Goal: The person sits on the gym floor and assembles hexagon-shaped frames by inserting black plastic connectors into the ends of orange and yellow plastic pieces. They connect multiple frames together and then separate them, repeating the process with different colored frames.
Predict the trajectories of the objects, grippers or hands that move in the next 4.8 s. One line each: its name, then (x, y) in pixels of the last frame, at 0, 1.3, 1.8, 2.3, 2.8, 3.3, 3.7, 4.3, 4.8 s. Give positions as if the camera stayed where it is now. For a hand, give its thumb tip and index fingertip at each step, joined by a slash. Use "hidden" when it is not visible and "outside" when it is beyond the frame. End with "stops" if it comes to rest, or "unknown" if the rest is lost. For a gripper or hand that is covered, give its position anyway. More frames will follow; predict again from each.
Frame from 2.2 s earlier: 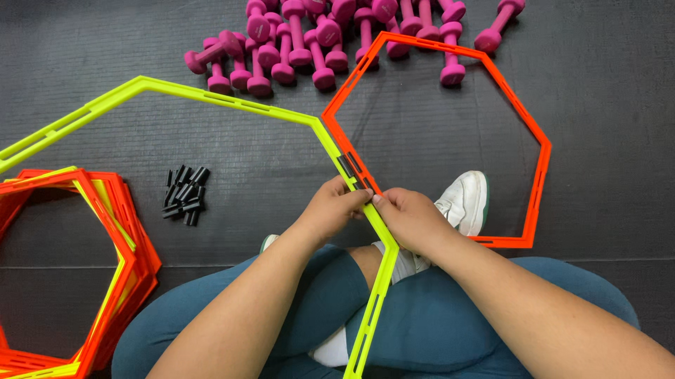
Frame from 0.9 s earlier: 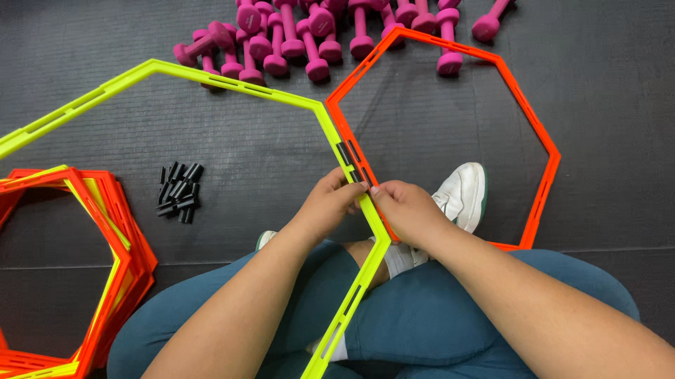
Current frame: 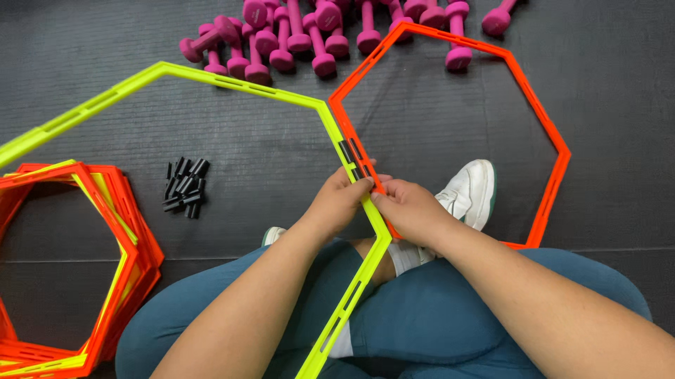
orange hexagon frame: (449, 135) (458, 137) stops
yellow hexagon frame: (169, 255) (193, 264) (166, 244) (172, 253) (198, 267) (167, 246) (174, 257) (169, 252) (159, 212)
left hand: (374, 179)/(378, 164) (372, 183)/(377, 169) (372, 187)/(369, 158) (372, 191)/(364, 186) (378, 193)/(366, 192) (372, 186)/(364, 183) (371, 179)/(364, 172) (369, 177)/(362, 162) (360, 183)/(339, 159)
right hand: (375, 194)/(368, 196) (375, 210)/(377, 193) (361, 220)/(375, 196) (363, 232)/(376, 205) (368, 231)/(382, 209) (362, 215)/(373, 197) (360, 211)/(372, 194) (359, 212)/(376, 190) (358, 220)/(371, 194)

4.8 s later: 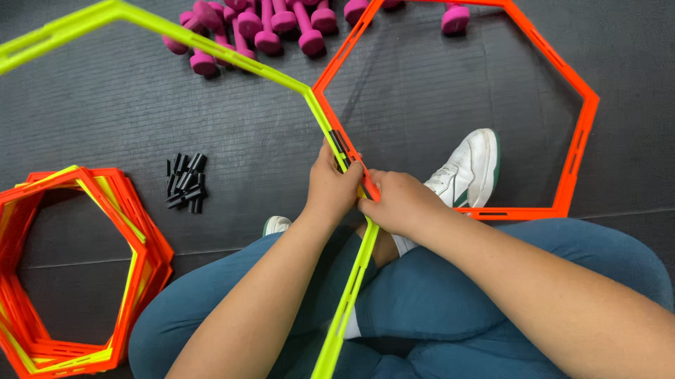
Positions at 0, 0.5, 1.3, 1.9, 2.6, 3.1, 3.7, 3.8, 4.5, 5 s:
orange hexagon frame: (456, 105) (463, 101) (466, 97) (447, 104) (457, 105) (451, 107) (451, 110) (449, 110) (465, 110) (475, 109)
yellow hexagon frame: (153, 211) (167, 230) (180, 237) (165, 216) (172, 247) (169, 262) (153, 234) (153, 231) (173, 260) (174, 259)
left hand: (355, 165)/(333, 142) (365, 163)/(353, 149) (379, 163)/(367, 158) (377, 157)/(370, 144) (350, 145)/(351, 137) (339, 152)/(335, 134) (341, 152)/(342, 152) (339, 152)/(338, 152) (339, 153)/(342, 138) (341, 150)/(342, 132)
right hand: (354, 203)/(367, 175) (359, 205)/(377, 177) (371, 201)/(388, 174) (381, 186)/(383, 165) (364, 194)/(378, 170) (352, 211)/(365, 181) (348, 205)/(366, 180) (346, 203)/(365, 179) (360, 207)/(370, 180) (374, 200)/(379, 179)

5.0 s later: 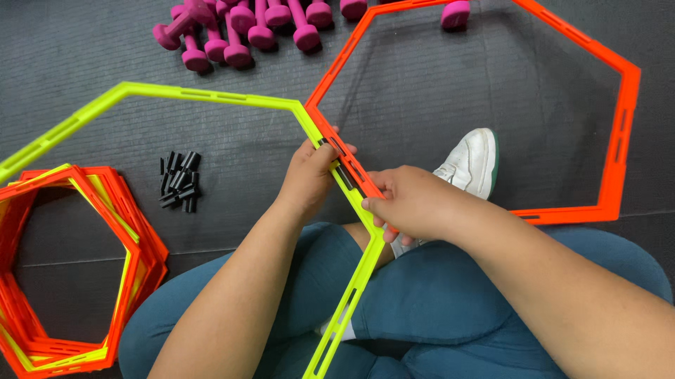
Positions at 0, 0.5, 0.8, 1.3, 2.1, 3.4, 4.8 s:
orange hexagon frame: (472, 107) (471, 110) (470, 111) (464, 112) (465, 114) (458, 112) (448, 93)
yellow hexagon frame: (163, 261) (161, 263) (155, 258) (151, 256) (141, 265) (139, 251) (133, 214)
left hand: (335, 149)/(337, 130) (336, 155)/(335, 144) (338, 155)/(340, 147) (336, 153)/(335, 151) (322, 146)/(324, 140) (315, 129)/(331, 138) (334, 135)/(343, 152)
right hand: (367, 203)/(373, 180) (354, 208)/(363, 186) (353, 208)/(362, 188) (351, 205)/(357, 186) (352, 202)/(356, 183) (354, 194)/(356, 182) (366, 191)/(375, 177)

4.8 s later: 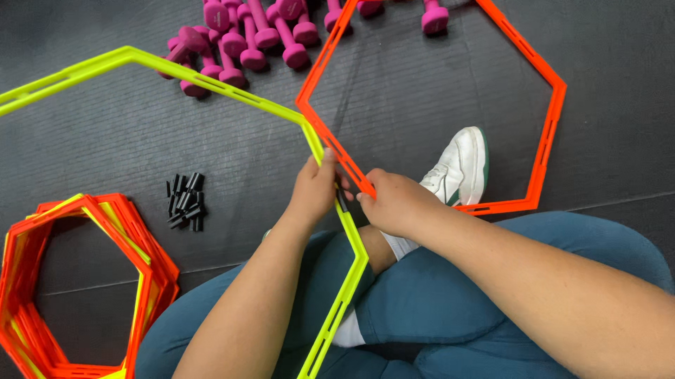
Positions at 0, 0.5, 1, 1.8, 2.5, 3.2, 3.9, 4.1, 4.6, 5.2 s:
orange hexagon frame: (430, 97) (475, 69) outside outside (407, 108) (453, 35) (66, 207) (97, 259) (94, 290) (75, 296)
yellow hexagon frame: (142, 237) (127, 176) (114, 175) (417, 136) (398, 114) stops
left hand: (326, 147)/(337, 162) (316, 161)/(319, 174) (303, 184)/(304, 188) (292, 165)/(277, 179) (260, 124)/(286, 118) (232, 131)/(258, 126) (23, 372)/(20, 361) outside outside (27, 347)/(16, 339)
right hand: (360, 198)/(369, 184) (401, 136)/(415, 130) (495, 89)/(497, 56) (426, 144)/(423, 103) (465, 89)/(471, 72) (606, 33)/(613, 44) (138, 186)/(140, 174) (141, 230)/(149, 221) (135, 261)/(148, 240) (425, 93)/(429, 86)

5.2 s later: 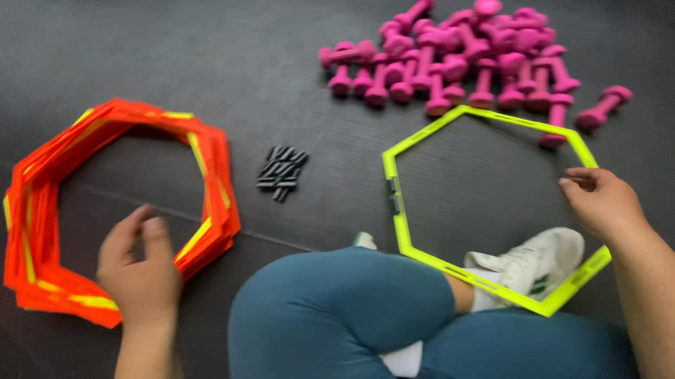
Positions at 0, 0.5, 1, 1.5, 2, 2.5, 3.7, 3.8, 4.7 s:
yellow hexagon frame: (501, 208) (483, 206) (498, 207) (503, 185) (510, 191) (504, 200) (502, 195) (501, 197) (509, 184)
left hand: (147, 223)/(139, 211) (430, 201)/(404, 198) (416, 197)/(411, 198) (467, 193)/(467, 193) (473, 199)/(475, 182) (466, 201)/(468, 179) (469, 189)/(469, 176) (468, 185)/(470, 175) (461, 203)/(464, 182)
right hand: (563, 183)/(561, 180) (601, 212)/(617, 217) (661, 219)/(651, 202) (573, 194)/(569, 185) (465, 237)/(461, 243) (451, 236)/(450, 243) (461, 233)/(458, 245) stops

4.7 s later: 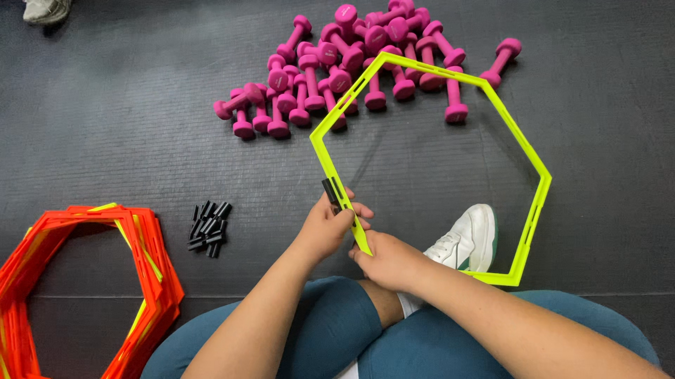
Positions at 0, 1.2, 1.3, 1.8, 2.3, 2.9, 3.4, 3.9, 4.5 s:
yellow hexagon frame: (430, 171) (423, 175) (424, 175) (432, 179) (437, 183) (436, 183) (432, 178) (445, 182) (437, 178)
left hand: (351, 217)/(351, 195) (349, 207)/(358, 192) (349, 208)/(358, 191) (355, 211)/(360, 196) (356, 211)/(350, 211) (355, 206)/(357, 201) (352, 205)/(364, 187) (366, 208)/(365, 207) (368, 212)/(357, 223)
right hand: (351, 250)/(358, 257) (354, 245)/(357, 251) (354, 244)/(357, 250) (352, 248)/(359, 257) (356, 250)/(366, 260) (359, 248)/(362, 257) (354, 249)/(358, 251) (364, 249)/(369, 250) (364, 248)/(371, 248)

